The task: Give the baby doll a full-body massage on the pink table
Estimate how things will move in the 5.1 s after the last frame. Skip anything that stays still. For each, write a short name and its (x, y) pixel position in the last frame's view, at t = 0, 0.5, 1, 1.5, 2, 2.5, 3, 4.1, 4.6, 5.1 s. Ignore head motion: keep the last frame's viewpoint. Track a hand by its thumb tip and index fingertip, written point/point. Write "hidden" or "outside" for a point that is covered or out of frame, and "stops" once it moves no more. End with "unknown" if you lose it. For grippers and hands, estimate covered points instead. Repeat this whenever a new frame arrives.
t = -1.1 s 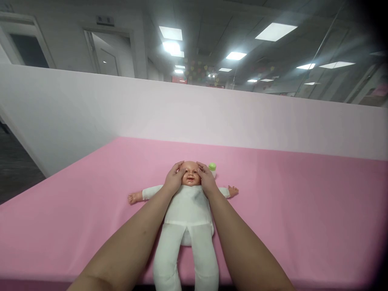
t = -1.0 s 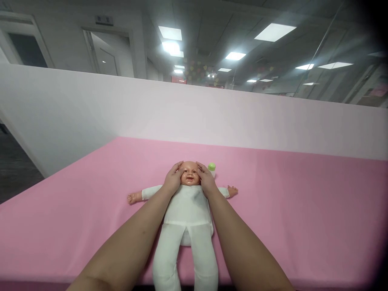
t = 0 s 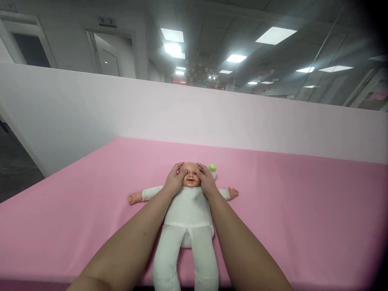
left hand: (186, 169)/(184, 163) (183, 169)/(184, 163) (187, 169)/(185, 163) (187, 170)/(185, 163) (185, 169)/(185, 164) (183, 169)/(184, 164) (187, 170)/(184, 163) (190, 176)/(187, 168) (185, 172)/(185, 170) (182, 170)/(182, 168)
right hand: (197, 170)/(197, 164) (198, 171)/(197, 163) (195, 171)/(197, 164) (195, 170)/(197, 165) (197, 170)/(197, 164) (197, 171)/(197, 164) (196, 171)/(197, 164) (190, 181)/(197, 165) (194, 175)/(196, 168) (199, 171)/(196, 168)

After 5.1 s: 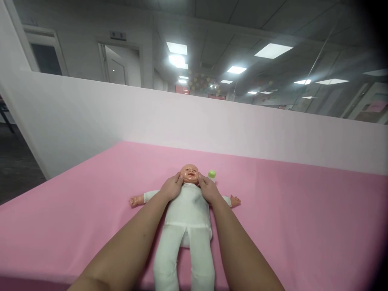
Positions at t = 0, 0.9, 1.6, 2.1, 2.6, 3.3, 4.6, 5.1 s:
left hand: (183, 174)/(183, 172) (185, 176)/(184, 175) (190, 180)/(186, 176) (185, 176)/(185, 175) stops
right hand: (199, 176)/(196, 173) (196, 177)/(197, 172) (191, 180)/(196, 175) (199, 175)/(195, 176) (194, 179)/(195, 175) (195, 180)/(195, 175) (194, 180)/(195, 175) (198, 176)/(196, 173)

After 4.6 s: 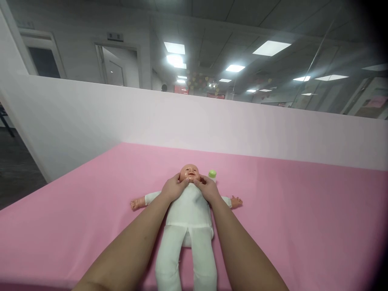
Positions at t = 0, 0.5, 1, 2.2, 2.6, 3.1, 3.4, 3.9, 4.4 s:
right hand: (195, 180)/(196, 175) (198, 176)/(196, 173) (193, 180)/(197, 176) (194, 179)/(197, 177) (194, 180)/(197, 178) (199, 176)/(197, 178) stops

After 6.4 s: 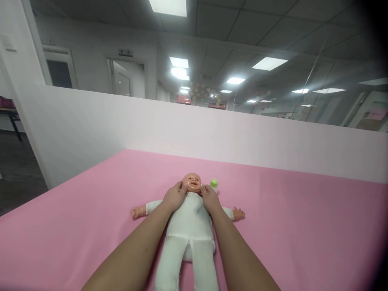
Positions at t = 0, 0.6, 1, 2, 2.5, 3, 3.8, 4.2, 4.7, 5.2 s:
left hand: (187, 183)/(184, 182) (189, 186)/(184, 186) (189, 190)/(181, 191) (192, 193)/(183, 192) (199, 180)/(198, 180) (212, 168)/(216, 179) (179, 182)/(191, 185) (172, 180)/(187, 182) (160, 178)/(177, 178) (161, 177)/(177, 178)
right hand: (201, 184)/(199, 188) (200, 186)/(203, 194) (200, 189)/(203, 196) (199, 190)/(204, 196) (214, 185)/(213, 177) unknown

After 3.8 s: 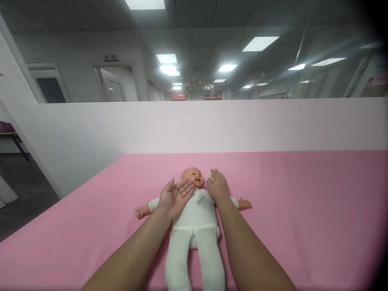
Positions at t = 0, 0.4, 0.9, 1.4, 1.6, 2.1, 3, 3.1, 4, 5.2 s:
left hand: (176, 178)/(189, 179) (170, 177)/(185, 177) (158, 177)/(176, 175) (159, 176)/(175, 175) (163, 176)/(177, 175) (161, 176)/(175, 175) (160, 177)/(173, 176) (164, 177)/(176, 176) (168, 177)/(183, 177) (157, 176)/(173, 174)
right hand: (211, 178)/(212, 170) (170, 198)/(166, 187) (161, 212)/(158, 195) (166, 209)/(168, 190) (163, 212)/(162, 194) (168, 209)/(170, 188) (160, 223)/(163, 194) (160, 223)/(163, 193) (164, 213)/(168, 189) (165, 212)/(168, 189)

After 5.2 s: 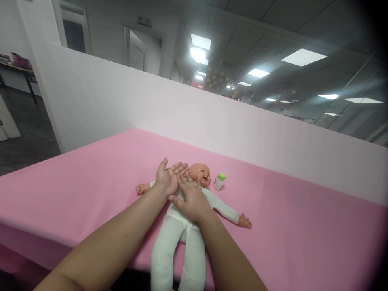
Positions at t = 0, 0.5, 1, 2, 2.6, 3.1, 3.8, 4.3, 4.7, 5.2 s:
left hand: (168, 159)/(182, 162) (177, 163)/(191, 167) (169, 160)/(182, 163) (177, 164)/(187, 169) (177, 165)/(187, 169) (178, 164)/(187, 169) (214, 243)/(224, 241) (195, 197)/(199, 182) (187, 184)/(191, 180) (188, 182)/(191, 180)
right hand: (170, 197)/(176, 175) (169, 200)/(176, 175) (167, 203)/(171, 177) (208, 177)/(201, 182) (178, 232)/(165, 217) (192, 197)/(189, 185) (211, 182)/(208, 187) (207, 184)/(204, 186) (183, 220)/(178, 209) (182, 211)/(181, 188)

